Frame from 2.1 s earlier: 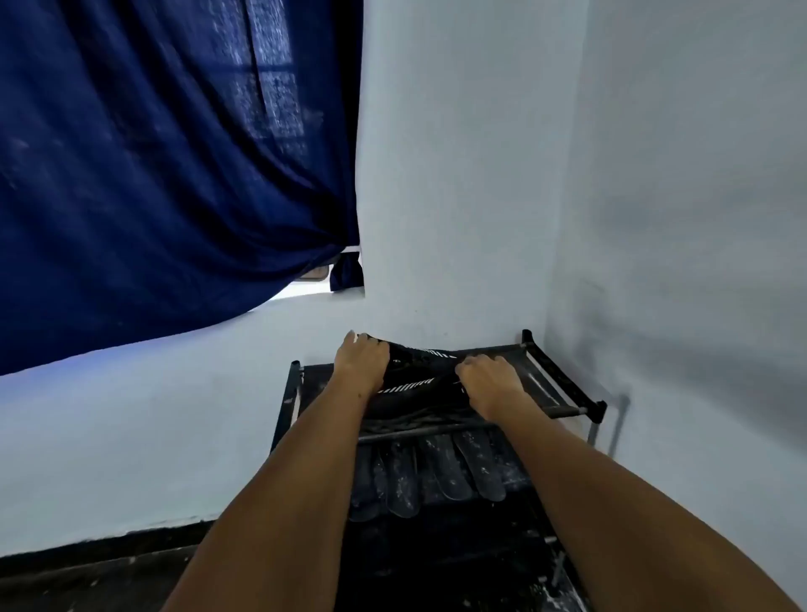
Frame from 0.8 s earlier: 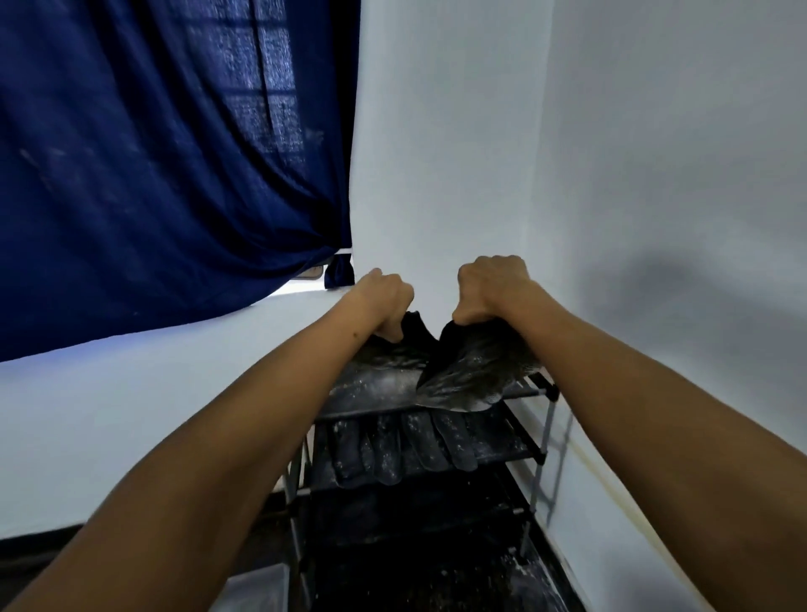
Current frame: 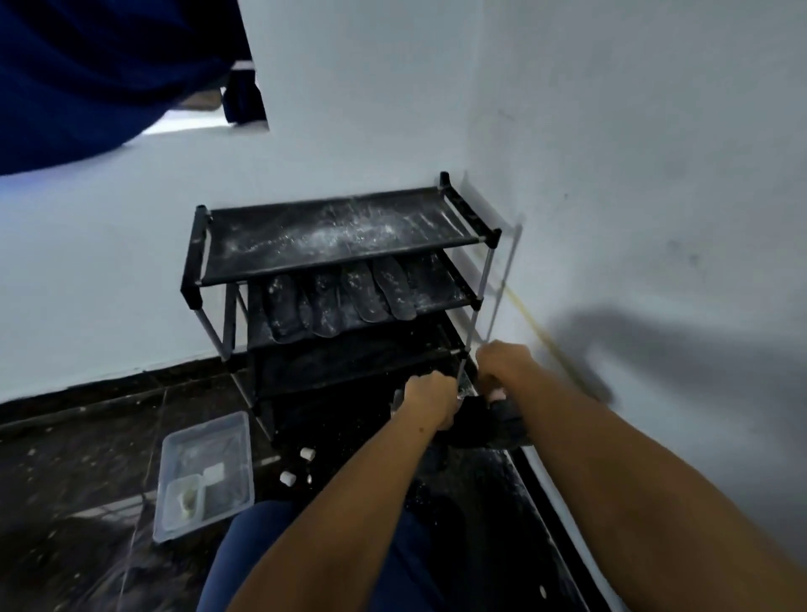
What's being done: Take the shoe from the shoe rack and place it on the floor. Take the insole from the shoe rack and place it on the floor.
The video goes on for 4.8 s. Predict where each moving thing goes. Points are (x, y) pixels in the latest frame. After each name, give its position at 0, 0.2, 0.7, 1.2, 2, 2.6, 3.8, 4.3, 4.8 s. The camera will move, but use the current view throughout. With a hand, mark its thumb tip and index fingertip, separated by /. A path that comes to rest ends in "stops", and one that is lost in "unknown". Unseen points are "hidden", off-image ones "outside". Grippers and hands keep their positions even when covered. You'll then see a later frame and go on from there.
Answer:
black shoe with white stripes: (429, 427) (418, 437) (443, 467) (453, 491) (440, 476) stops
black shoe with white stripes: (492, 423) (486, 434) (482, 445) (488, 465) (467, 457) stops
black insole: (284, 307) (284, 307) (284, 307) (284, 307) (284, 307) (284, 307) (283, 331) (269, 411) (305, 489)
black insole: (327, 303) (327, 303) (327, 303) (327, 303) (327, 303) (327, 303) (324, 320) (322, 397) (353, 476)
left hand: (445, 406)/(442, 391) (451, 432)/(450, 409) (474, 496)/(470, 488) (492, 546)/(489, 518) (377, 411)/(380, 405) (275, 316)/(276, 323) (265, 356)/(267, 341) (251, 459)/(254, 442) (285, 534)/(290, 520)
right hand: (500, 393)/(503, 382) (495, 400)/(492, 393) (496, 467)/(493, 470) (502, 516)/(503, 522) (413, 396)/(418, 403) (330, 312)/(340, 312) (340, 341)/(338, 336) (343, 433)/(333, 430) (374, 510)/(368, 506)

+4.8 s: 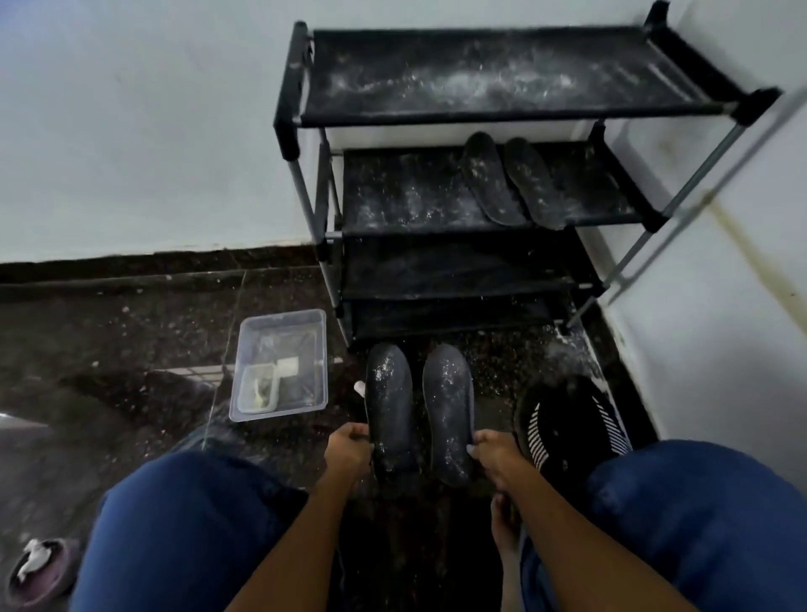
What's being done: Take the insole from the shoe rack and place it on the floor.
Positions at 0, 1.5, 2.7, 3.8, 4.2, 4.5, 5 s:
black insole: (391, 410) (386, 442) stops
black insole: (449, 410) (422, 444) stops
dark grey insole: (492, 179) (492, 179) (493, 185) (466, 359) (464, 420) (462, 432) (461, 429)
dark grey insole: (535, 183) (535, 183) (536, 187) (511, 357) (500, 432) (498, 442) (497, 440)
left hand: (365, 453)/(372, 440) (373, 393)/(380, 394) (488, 208)/(483, 203) (453, 393)/(452, 384) (452, 450)/(449, 443) (447, 465)/(447, 453) (450, 457)/(447, 458)
right hand: (468, 453)/(463, 447) (480, 387)/(478, 387) (547, 203)/(550, 202) (530, 393)/(523, 384) (518, 454)/(513, 448) (514, 461)/(513, 458) (518, 455)/(522, 453)

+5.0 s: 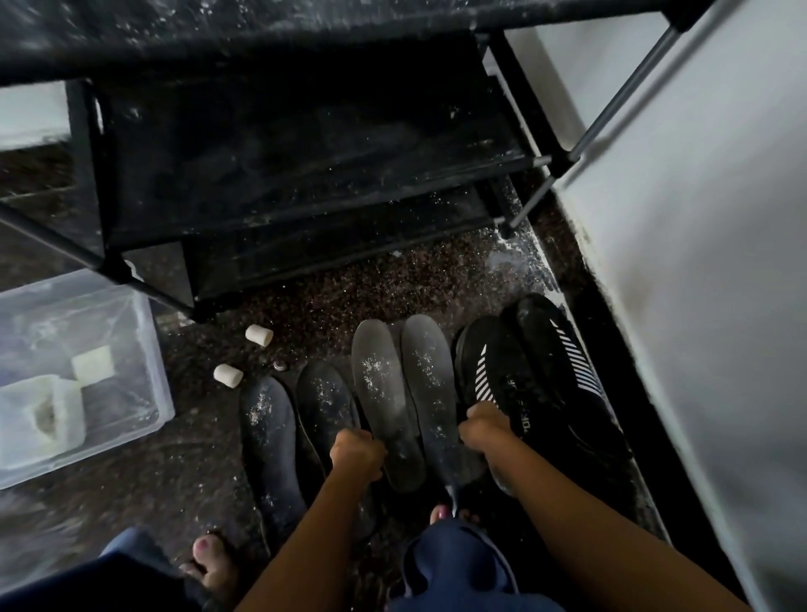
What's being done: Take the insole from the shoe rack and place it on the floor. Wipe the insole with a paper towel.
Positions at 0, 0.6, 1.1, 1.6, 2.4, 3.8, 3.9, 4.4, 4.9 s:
black insole: (271, 454) (271, 454) (271, 454) (271, 454) (271, 454) (271, 454) (271, 454) (286, 448) (268, 449)
dark grey insole: (386, 401) (371, 389) stops
dark grey insole: (436, 397) (428, 377) stops
crumpled white paper towel: (45, 418) (45, 418) (45, 418) (45, 418) (20, 404) (266, 375) (263, 406) (272, 461) (269, 447)
left hand: (375, 446)/(373, 442) (111, 318)/(122, 321) outside outside outside/(21, 416) (181, 368)/(221, 417) (195, 397)/(223, 434) (239, 439)/(271, 463) (180, 404)/(236, 447)
right hand: (466, 422)/(470, 413) (374, 245)/(385, 247) outside (49, 430)/(3, 413) outside (267, 405)/(275, 395) (271, 432)/(271, 423) (279, 480)/(279, 472) (276, 464)/(280, 454)

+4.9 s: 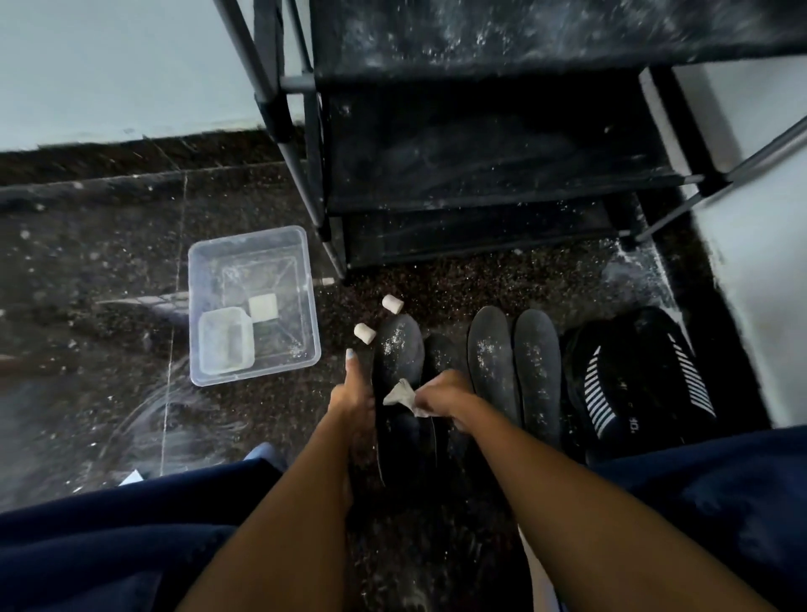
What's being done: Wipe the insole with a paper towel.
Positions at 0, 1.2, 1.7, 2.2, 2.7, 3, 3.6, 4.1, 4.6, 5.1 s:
black insole: (402, 397) (450, 210) (405, 258) (433, 319) (406, 335) (398, 355) (358, 344) (344, 341) (331, 337) (323, 322)
crumpled white paper towel: (402, 396) (471, 181) (454, 234) outside (376, 37) (327, 68) (270, 112) (268, 165) (293, 121) (295, 156)
left hand: (348, 345)/(371, 392) (356, 57)/(456, 130) (200, 17)/(438, 92) (316, 38)/(528, 179) (261, 54)/(478, 125) (243, 63)/(476, 127) (201, 84)/(398, 149) (150, 81)/(355, 148) (133, 79)/(353, 145) (113, 73)/(334, 119)
right hand: (413, 409)/(413, 403) (513, 164)/(508, 195) (498, 237)/(503, 254) outside outside (359, 36)/outside (291, 94)/(252, 49) (260, 165)/(231, 141) (316, 131)/(275, 108) (308, 183)/(275, 160)

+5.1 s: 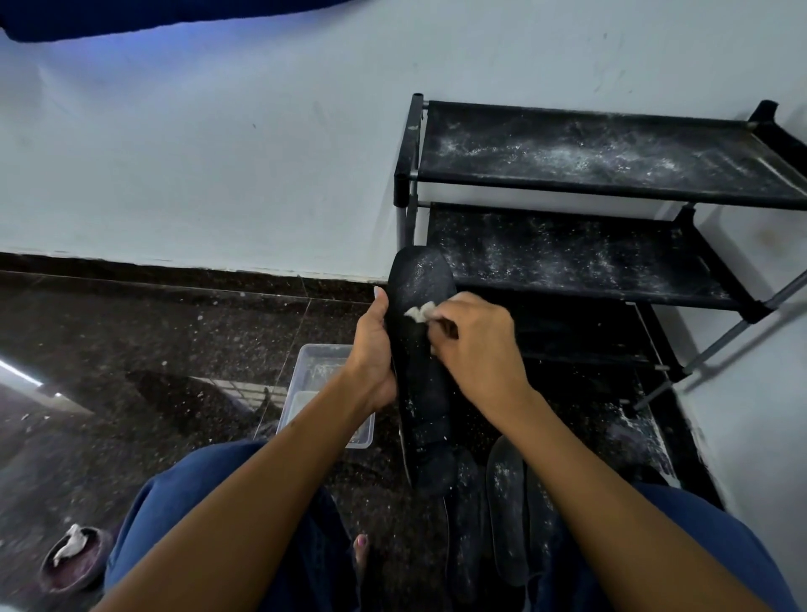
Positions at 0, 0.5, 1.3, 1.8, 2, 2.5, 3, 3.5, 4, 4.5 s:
crumpled white paper towel: (421, 313) (403, 330) (402, 333) (412, 327) (404, 333) (401, 331) (424, 310) (421, 314) (430, 309) (408, 320)
left hand: (385, 286)/(444, 308) (382, 279)/(442, 306) (381, 281)/(446, 311) (375, 283)/(441, 306) (375, 283)/(440, 309) (379, 284)/(440, 314) (384, 287)/(444, 308) (388, 289)/(451, 313) (398, 293)/(456, 319) (396, 283)/(453, 324)
right hand: (431, 324)/(423, 316) (415, 337)/(405, 329) (411, 346)/(399, 335) (423, 337)/(413, 330) (415, 344)/(404, 333) (413, 344)/(400, 334) (437, 316)/(428, 305) (428, 328)/(424, 313) (438, 320)/(428, 309) (416, 332)/(404, 317)

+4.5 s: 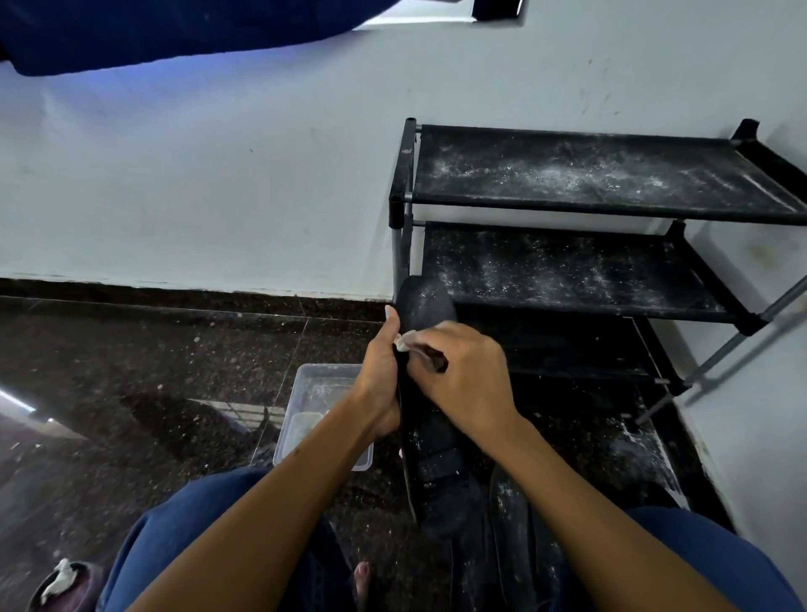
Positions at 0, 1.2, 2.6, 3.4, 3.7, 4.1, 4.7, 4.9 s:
black insole: (429, 404) (431, 417) (426, 420) (423, 418) (426, 421) (430, 409) (419, 397) (419, 396)
crumpled white paper towel: (406, 342) (454, 304) (454, 305) (441, 311) (459, 307) (441, 322) (406, 357) (414, 343)
left hand: (393, 305)/(451, 344) (416, 318)/(474, 371) (413, 317)/(472, 379) (418, 314)/(475, 371) (424, 315)/(473, 375) (403, 311)/(462, 341) (381, 304)/(438, 332) (383, 305)/(439, 333)
right hand: (413, 354)/(401, 339) (468, 313)/(461, 302) (466, 312)/(458, 301) (450, 321)/(443, 313) (469, 313)/(462, 303) (452, 328)/(442, 322) (415, 369)/(403, 356) (423, 356)/(416, 347)

